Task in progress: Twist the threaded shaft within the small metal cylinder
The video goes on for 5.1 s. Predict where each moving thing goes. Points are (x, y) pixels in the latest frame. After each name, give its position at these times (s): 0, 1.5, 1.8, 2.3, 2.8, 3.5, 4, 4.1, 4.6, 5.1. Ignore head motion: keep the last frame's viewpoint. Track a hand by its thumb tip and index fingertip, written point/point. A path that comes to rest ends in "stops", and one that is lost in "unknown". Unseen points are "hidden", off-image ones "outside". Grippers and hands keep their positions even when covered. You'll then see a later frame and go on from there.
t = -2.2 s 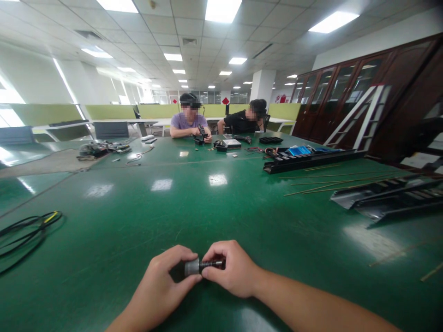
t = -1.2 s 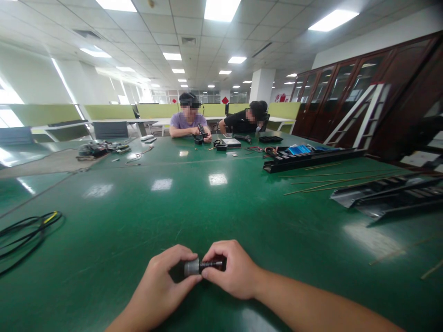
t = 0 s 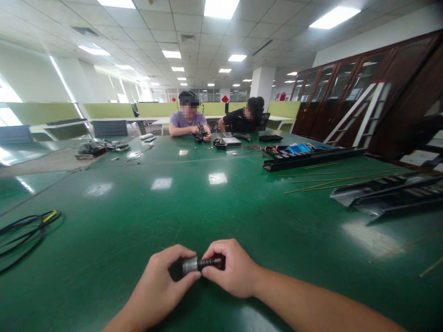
small metal cylinder with threaded shaft: (199, 264) (196, 263) (196, 263) (194, 263) (193, 261) (193, 260) (192, 260) (192, 259) (191, 259) (189, 256)
left hand: (196, 271)/(196, 261) (193, 271)/(191, 262) (192, 270)/(191, 260) (191, 269)/(189, 261) (189, 268)/(188, 259) (188, 267)/(187, 258) (187, 266)/(186, 257) (187, 266)/(186, 256) (186, 266)/(184, 255) (184, 264)/(182, 254)
right hand: (205, 273)/(204, 269) (205, 270)/(204, 267) (205, 269)/(204, 267) (205, 268)/(204, 266) (205, 266)/(205, 265) (206, 266)/(205, 264) (207, 265)/(205, 264) stops

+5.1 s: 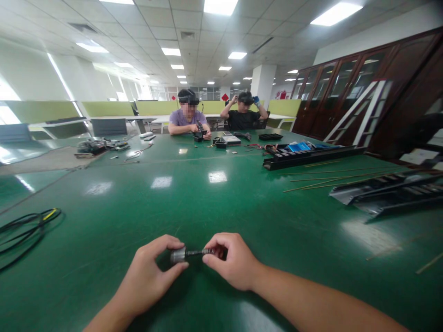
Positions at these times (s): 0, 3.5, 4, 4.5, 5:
small metal cylinder with threaded shaft: (189, 254) hidden hidden hidden (198, 259)
right hand: (206, 259)/(205, 258) (197, 283)/(192, 273) (197, 284)/(192, 274) (205, 267)/(199, 262) (213, 265)/(203, 249)

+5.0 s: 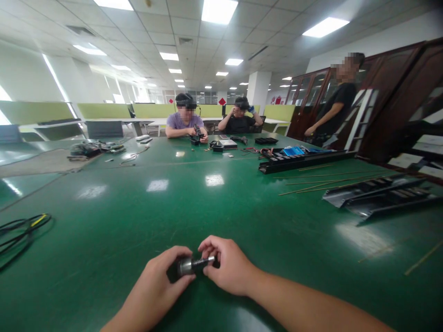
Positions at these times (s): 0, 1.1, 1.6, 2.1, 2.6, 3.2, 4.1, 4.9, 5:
right hand: (209, 271)/(199, 254) (203, 275)/(198, 267) (202, 276)/(197, 268) (201, 276)/(199, 269) stops

